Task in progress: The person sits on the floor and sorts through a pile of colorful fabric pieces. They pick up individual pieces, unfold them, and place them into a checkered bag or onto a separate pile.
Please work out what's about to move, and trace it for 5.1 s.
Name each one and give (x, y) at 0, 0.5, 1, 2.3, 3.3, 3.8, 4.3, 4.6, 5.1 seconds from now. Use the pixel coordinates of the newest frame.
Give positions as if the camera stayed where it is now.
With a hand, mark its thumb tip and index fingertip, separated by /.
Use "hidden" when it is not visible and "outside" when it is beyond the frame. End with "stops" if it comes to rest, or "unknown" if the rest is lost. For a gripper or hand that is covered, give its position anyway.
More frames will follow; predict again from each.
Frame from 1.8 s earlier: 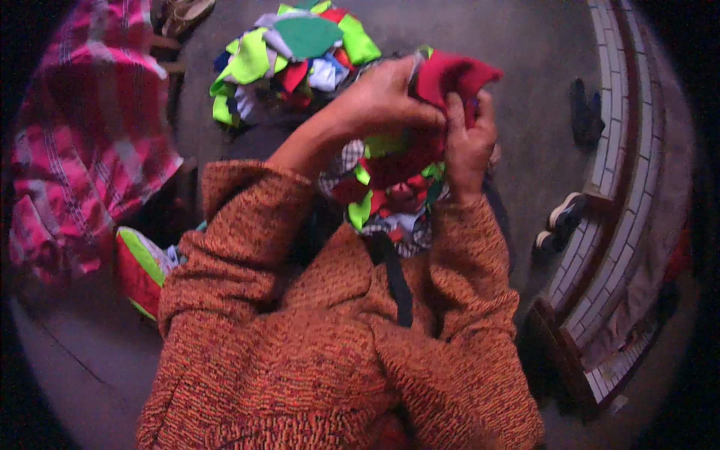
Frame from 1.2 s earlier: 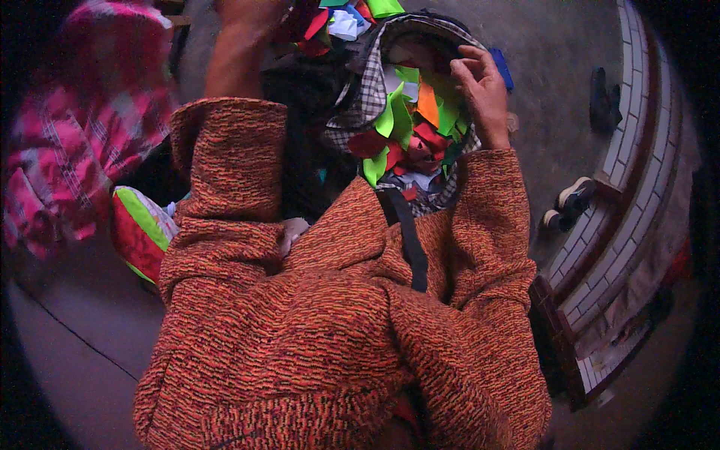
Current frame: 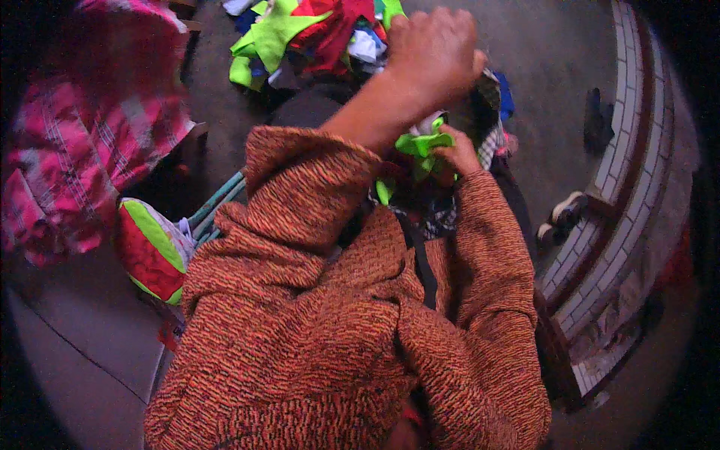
bunch of neon green and grey fabric scraps: (425, 144) (468, 130) (462, 139) (483, 138) (498, 106) (510, 101) (498, 83) (486, 64) (480, 43)
left hand: (483, 60)/(461, 34) (489, 81)/(468, 46) (476, 97)/(468, 85) (467, 83)/(478, 72) (479, 44)/(481, 43) (484, 74)/(484, 77) (498, 83)/(489, 80) (476, 32)/(473, 15) (468, 12)/outside
right hand: (432, 151)/(433, 129) (486, 150)/(486, 131) (490, 133)/(483, 120) (526, 126)/(506, 113) (546, 125)/(538, 107) (525, 126)/(532, 110) (456, 149)/(462, 133) (517, 105)/(514, 100) (437, 114)/(447, 94)

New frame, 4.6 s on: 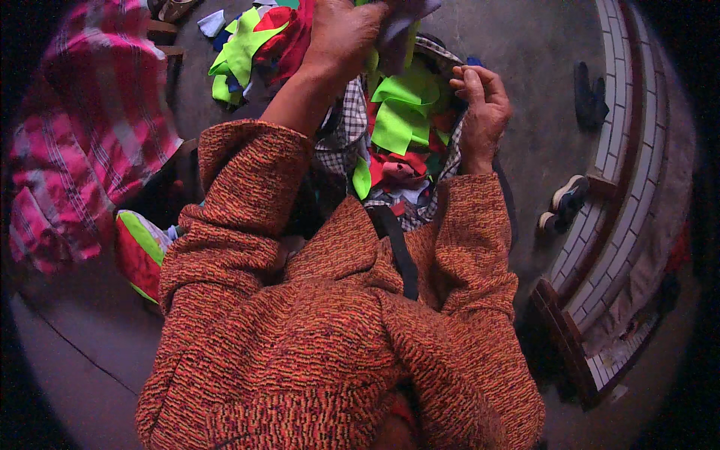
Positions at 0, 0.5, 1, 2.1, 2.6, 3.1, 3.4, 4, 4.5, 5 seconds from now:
bunch of neon green and grey fabric scraps: (399, 28) (397, 17) (407, 22) (447, 38) (311, 2) (172, 25) (192, 22) (242, 46) (286, 51) (280, 50)
left hand: (394, 4)/outside outside outside (451, 53)/(442, 37) outside (136, 33)/(140, 36) (156, 8)/(155, 15) (176, 15)/(170, 30) (263, 2)/outside (396, 46)/(395, 27)
right hand: (469, 71)/(466, 67) (408, 104)/(415, 83) (425, 121)/(424, 111) (421, 87)/(432, 71) (465, 72)/(464, 58) (480, 70)/(482, 58) (404, 99)/(422, 69) (351, 106)/(337, 67) (431, 65)/(425, 49) (389, 119)/(411, 94)

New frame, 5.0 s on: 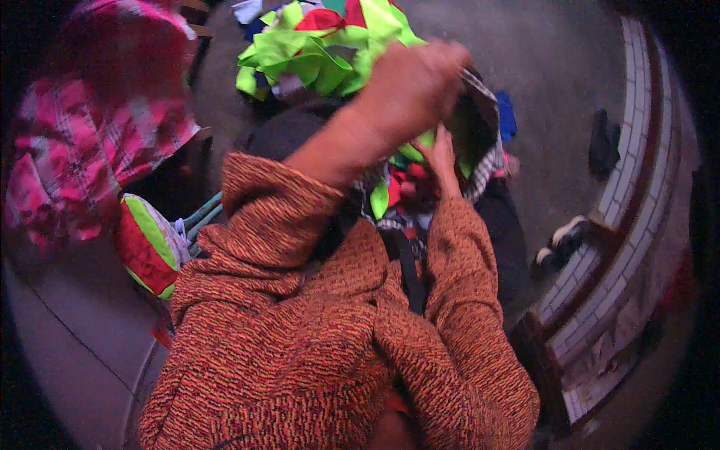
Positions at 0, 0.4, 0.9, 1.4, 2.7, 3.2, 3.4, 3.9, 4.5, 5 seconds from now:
long red fabric piece: (409, 121) (409, 121) (427, 145) (482, 138) (488, 62) (428, 28) (435, 29) (499, 92) (500, 121) (450, 48)
left hand: (451, 86)/(454, 66) (471, 142)/(474, 130) (468, 95)/(471, 73) (459, 148)/(493, 118) (491, 38)/(511, 38) outside outside (480, 15)/(513, 44) (502, 115)/(511, 101) (417, 34)/(417, 28)
right hand: (412, 140)/(438, 119) (405, 148)/(417, 131) (442, 162)/(439, 152) (501, 153)/(494, 129) (445, 147)/(447, 126) (512, 149)/(508, 130) (528, 153)/(527, 127) (547, 154)/(543, 126) (484, 139)/(556, 132) (420, 142)/(455, 120)

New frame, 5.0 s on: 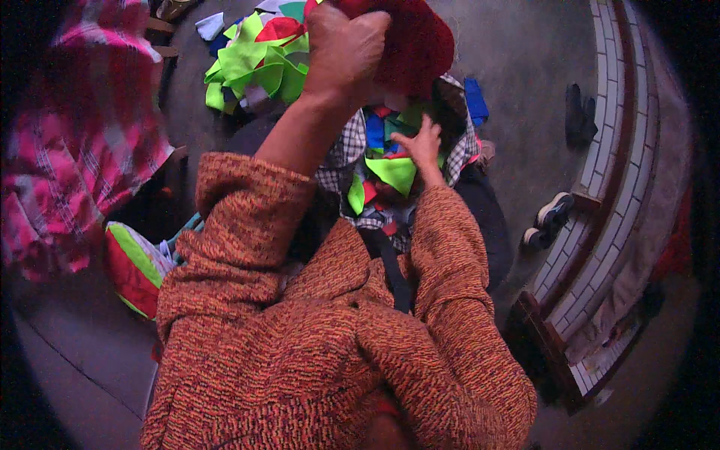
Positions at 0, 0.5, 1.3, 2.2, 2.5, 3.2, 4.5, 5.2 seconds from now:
long red fabric piece: (405, 39) (372, 35) (411, 35) (394, 43) (391, 63) (418, 59) (457, 54) hidden
blue and dark green fabric scraps: (379, 132) (379, 132) (456, 116) (450, 107) (459, 104) (392, 159) (476, 105) (374, 15)
left hand: (370, 30)/(371, 24) (375, 24)/(379, 13) (388, 9)/(392, 7) (395, 11)/(398, 5) (398, 8)/(404, 5) (401, 8)/(404, 11) (483, 121)/(472, 101) (369, 6)/outside
right hand: (390, 137)/(422, 111) (391, 144)/(391, 126) (444, 163)/(452, 136) (474, 116)/(457, 101) (463, 116)/(465, 105) (394, 173)/(408, 151) (479, 129)/(463, 106) (480, 112)/(466, 93)

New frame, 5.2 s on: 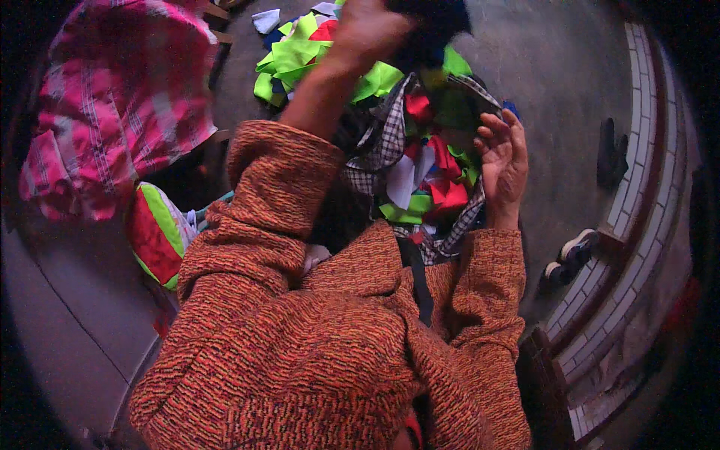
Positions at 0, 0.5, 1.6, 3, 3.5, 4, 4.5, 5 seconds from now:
blue and dark green fabric scraps: (428, 28) (356, 67) (356, 60) stops
bunch of red and neon green fabric scraps: hidden hidden hidden (473, 161) (490, 143) (475, 115) (481, 113) (470, 114)
dark blue fabric piece: hidden hidden hidden hidden (487, 189) (501, 167) (514, 145) (524, 126)
left hand: (424, 16)/outside outside (502, 126)/(502, 114) (501, 115)/(488, 109) (473, 157)/(481, 119) (484, 123)/(483, 112) (484, 129)/(480, 121) (479, 100)/(476, 100)
right hand: (518, 130)/(506, 112) (504, 124)/(502, 115) (430, 166)/(429, 154) (514, 162)/(510, 126) (524, 152)/(510, 131) (515, 135)/(524, 128) (470, 146)/(508, 108) (550, 145)/(537, 119)

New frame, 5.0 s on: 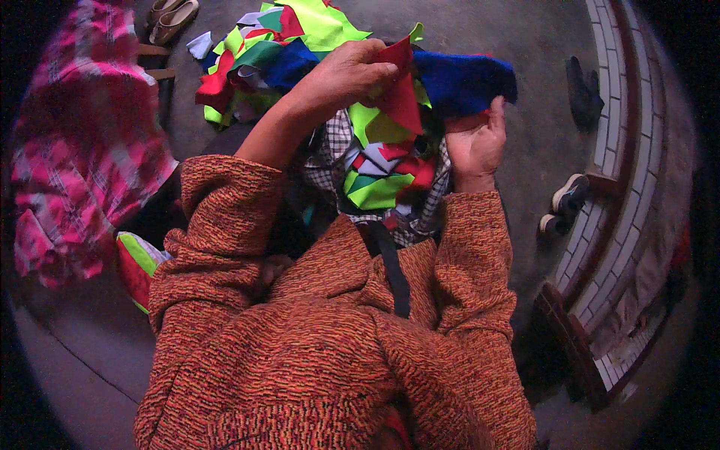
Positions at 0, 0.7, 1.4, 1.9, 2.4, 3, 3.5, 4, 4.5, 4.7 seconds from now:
bunch of red and neon green fabric scraps: (396, 85) (396, 65) (391, 64) (335, 35) (334, 26) (357, 39) (352, 39) (384, 51) (366, 49) (355, 42)
dark blue fabric piece: (465, 82) (492, 84) hidden hidden hidden hidden hidden hidden hidden hidden
bunch of wide neon green and red fabric pieces: hidden (397, 127) (397, 127) (397, 127) (366, 89) (377, 113) (395, 108) (391, 75) (404, 85) (404, 82)
left hand: (400, 69)/(402, 69) (376, 37)/(387, 35) (379, 38)/(379, 22) outside outside outside (344, 1)/outside (408, 56)/(419, 64) (392, 58)/(402, 49) (379, 51)/(389, 42)
right hand: (499, 96)/(478, 72) (526, 103)/(511, 76) (463, 87)/(444, 75) (368, 136)/(373, 108) (403, 129)/(390, 113) (438, 125)/(426, 114) (459, 106)/(437, 93) (397, 120)/(416, 90) (480, 99)/(461, 82) (504, 105)/(479, 81)

